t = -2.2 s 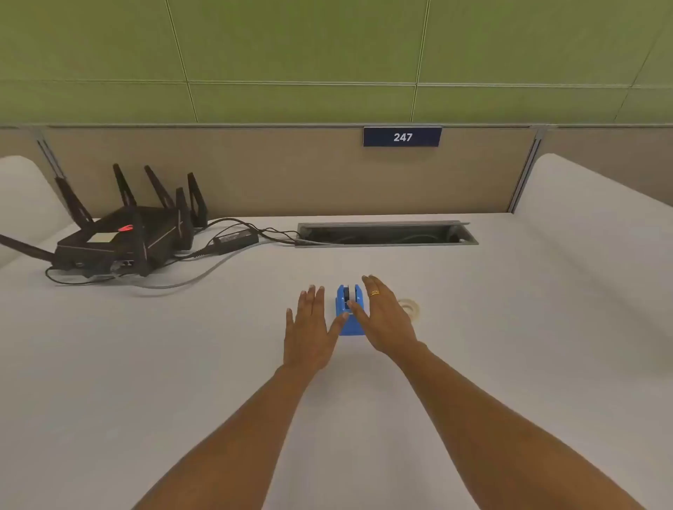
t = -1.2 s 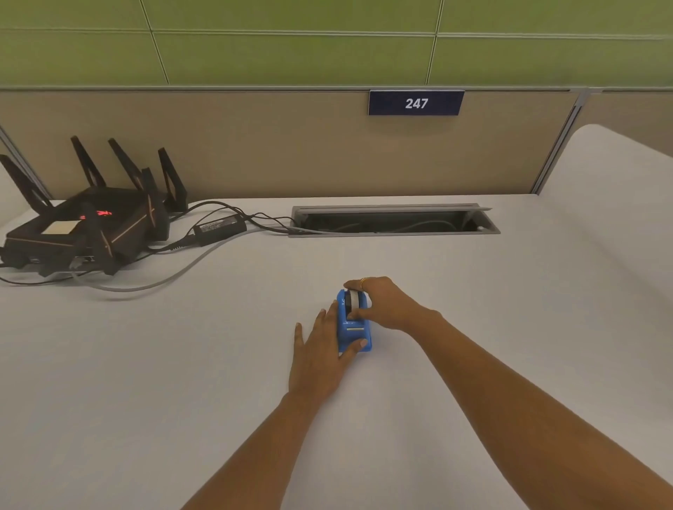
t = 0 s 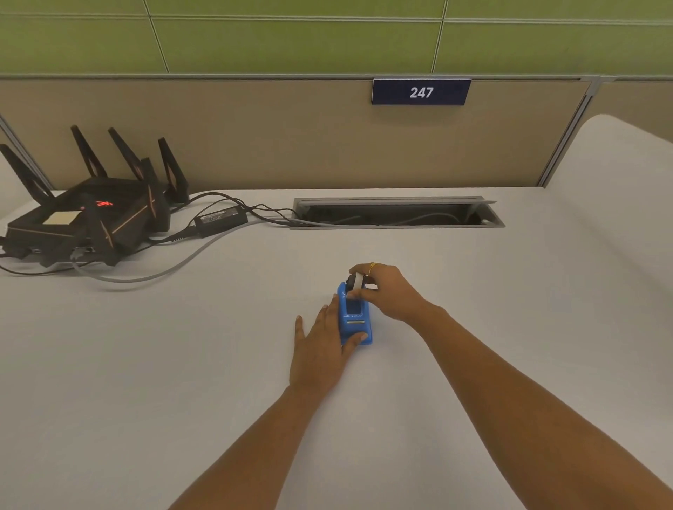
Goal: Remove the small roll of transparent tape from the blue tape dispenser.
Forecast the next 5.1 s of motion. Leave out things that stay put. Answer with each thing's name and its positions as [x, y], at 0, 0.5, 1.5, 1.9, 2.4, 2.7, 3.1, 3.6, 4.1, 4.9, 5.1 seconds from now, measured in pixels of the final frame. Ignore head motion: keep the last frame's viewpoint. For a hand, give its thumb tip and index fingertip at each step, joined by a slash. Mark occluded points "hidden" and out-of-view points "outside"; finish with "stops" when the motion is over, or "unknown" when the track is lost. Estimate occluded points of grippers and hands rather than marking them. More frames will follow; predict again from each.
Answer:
small whitish tape roll: [357, 283] [359, 289] [353, 320] [359, 321] [359, 324] [358, 320] [360, 322] [359, 323] [357, 322] [380, 321] [384, 324]
black tape spool hub: [352, 283] [352, 288] [356, 323] [360, 321] [361, 324] [359, 321] [362, 323] [364, 323] [362, 324] [348, 327] [353, 330]
left hand: [361, 327]/[337, 292] [359, 329]/[338, 295] [355, 320]/[358, 309] [357, 321]/[357, 305] [354, 323]/[355, 307] [353, 320]/[355, 305] [362, 318]/[353, 303] [348, 321]/[357, 311] [346, 319]/[359, 312] [342, 325]/[343, 314] [347, 325]/[345, 316]
right hand: [349, 291]/[350, 271] [349, 297]/[353, 270] [347, 339]/[357, 305] [361, 322]/[360, 302] [358, 323]/[360, 307] [357, 321]/[360, 301] [349, 335]/[356, 300] [349, 338]/[356, 305] [352, 339]/[355, 305] [371, 334]/[378, 302] [375, 334]/[384, 304]

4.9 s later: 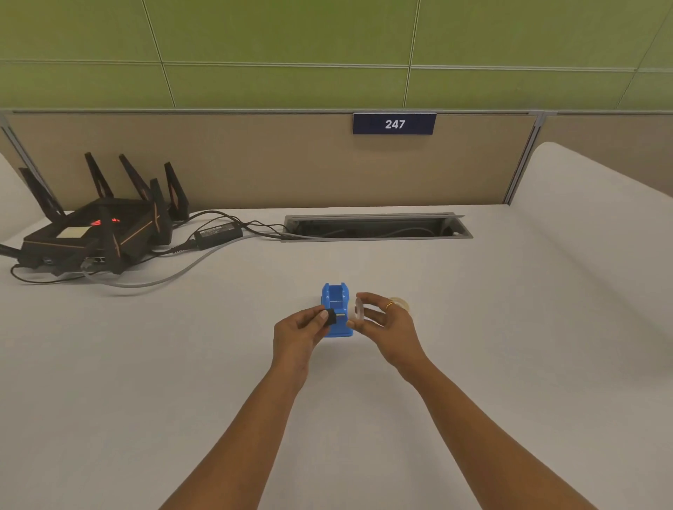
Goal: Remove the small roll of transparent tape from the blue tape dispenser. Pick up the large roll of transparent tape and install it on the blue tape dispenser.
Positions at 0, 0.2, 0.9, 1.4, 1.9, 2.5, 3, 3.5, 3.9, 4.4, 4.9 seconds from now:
small whitish tape roll: [357, 310] [361, 314] [386, 335] [386, 334] [386, 334] hidden hidden hidden hidden hidden hidden
large yellowish tape roll: [399, 306] [399, 306] [399, 306] [395, 305] [393, 305] [351, 297] [340, 300] [336, 305] [343, 304] [338, 311] [338, 310]
black tape spool hub: [330, 317] [334, 319] [346, 334] [341, 328] [336, 328] [335, 309] [332, 305] [341, 306] [347, 304] [339, 313] [338, 311]
left hand: [324, 314]/[325, 306] [328, 314]/[328, 308] [344, 331]/[340, 321] [338, 327]/[336, 318] [332, 325]/[330, 318] [330, 309]/[330, 299] [335, 305]/[332, 293] [335, 306]/[332, 294] [335, 299]/[341, 295] [330, 304]/[333, 292] [332, 307]/[334, 299]
right hand: [349, 320]/[355, 295] [352, 322]/[361, 297] [375, 340]/[391, 316] [389, 308]/[400, 296] [382, 311]/[399, 293] [348, 301]/[355, 281] [337, 310]/[339, 287] [334, 318]/[338, 291] [337, 313]/[350, 286] [338, 310]/[343, 294] [341, 310]/[339, 299]

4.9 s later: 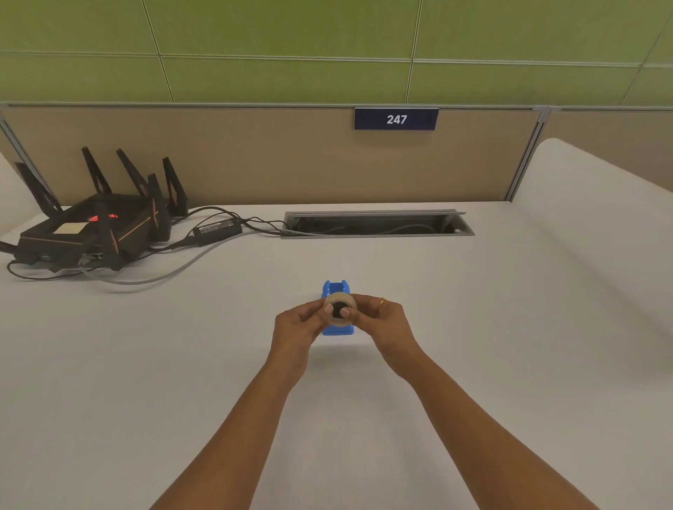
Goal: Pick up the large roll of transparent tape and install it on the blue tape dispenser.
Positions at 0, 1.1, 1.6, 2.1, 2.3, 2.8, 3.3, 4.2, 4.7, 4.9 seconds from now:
large yellowish tape roll: [340, 309] [337, 310] [339, 311] [339, 309] [338, 306] [337, 300] stops
black tape spool hub: [339, 309] [338, 311] [339, 312] [339, 310] [338, 306] [332, 301] [329, 300] [330, 300] [330, 298] [338, 298]
left hand: [333, 305]/[336, 297] [336, 309]/[340, 302] [337, 310]/[342, 304] [331, 304]/[340, 299] [333, 304]/[333, 293] [321, 299]/[323, 299] [328, 304]/[327, 292] stops

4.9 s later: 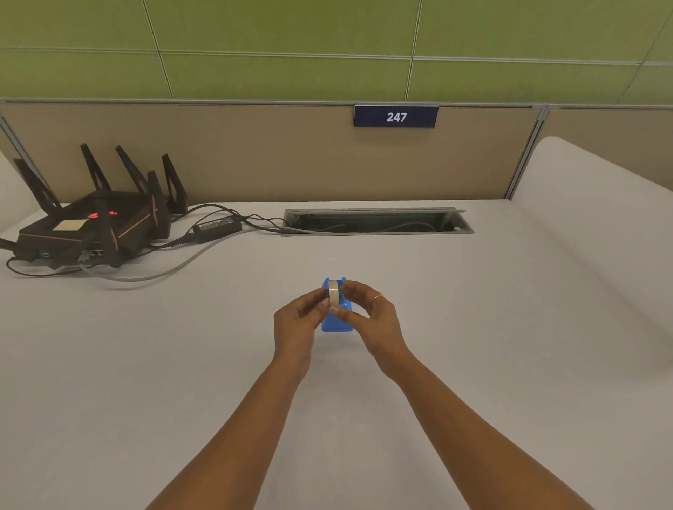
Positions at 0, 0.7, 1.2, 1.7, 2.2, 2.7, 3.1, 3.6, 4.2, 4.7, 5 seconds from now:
large yellowish tape roll: [333, 293] [336, 295] [335, 296] [334, 292] [334, 288] [341, 278] [338, 281] [337, 284] stops
black tape spool hub: [339, 294] [340, 296] [340, 297] [339, 292] [339, 289] [336, 277] [334, 281] [332, 284] stops
left hand: [331, 301]/[328, 284] [330, 300]/[330, 286] [329, 300]/[329, 288] [326, 291]/[334, 286] [325, 288]/[328, 279] [324, 295]/[305, 278] [353, 317]/[326, 276] stops
right hand: [332, 305]/[342, 283] [333, 308]/[335, 289] [331, 306]/[342, 282] [330, 302]/[335, 273] [330, 296]/[335, 272] [336, 289]/[341, 262] [335, 291]/[336, 266] [335, 290]/[334, 268] [336, 294]/[333, 272] stops

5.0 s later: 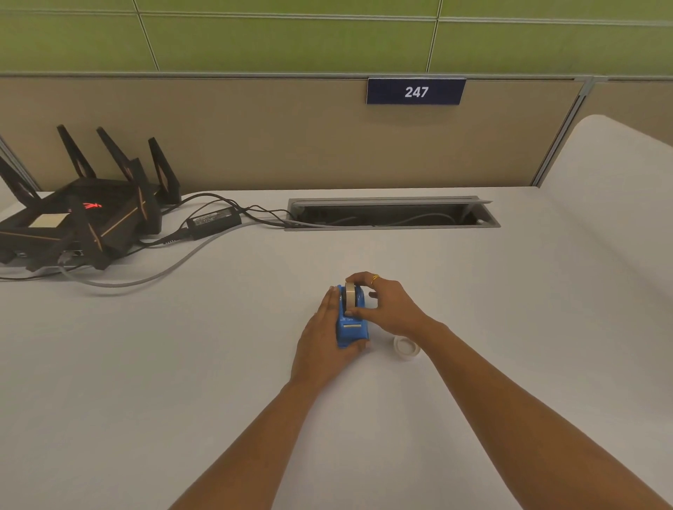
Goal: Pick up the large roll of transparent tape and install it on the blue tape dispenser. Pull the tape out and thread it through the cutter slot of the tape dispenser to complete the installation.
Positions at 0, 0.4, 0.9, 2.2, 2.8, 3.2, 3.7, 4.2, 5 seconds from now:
left hand: [370, 334]/[336, 282] [369, 333]/[337, 282] [370, 334]/[341, 282] [344, 288]/[346, 275] [348, 294]/[343, 277] [351, 298]/[344, 277] [352, 301]/[344, 278] stops
right hand: [348, 308]/[347, 279] [342, 306]/[348, 273] [348, 294]/[346, 278] [350, 296]/[349, 272] [349, 286]/[347, 274] [350, 294]/[349, 274] [350, 289]/[349, 273] [348, 287]/[349, 274] [348, 293]/[349, 274]

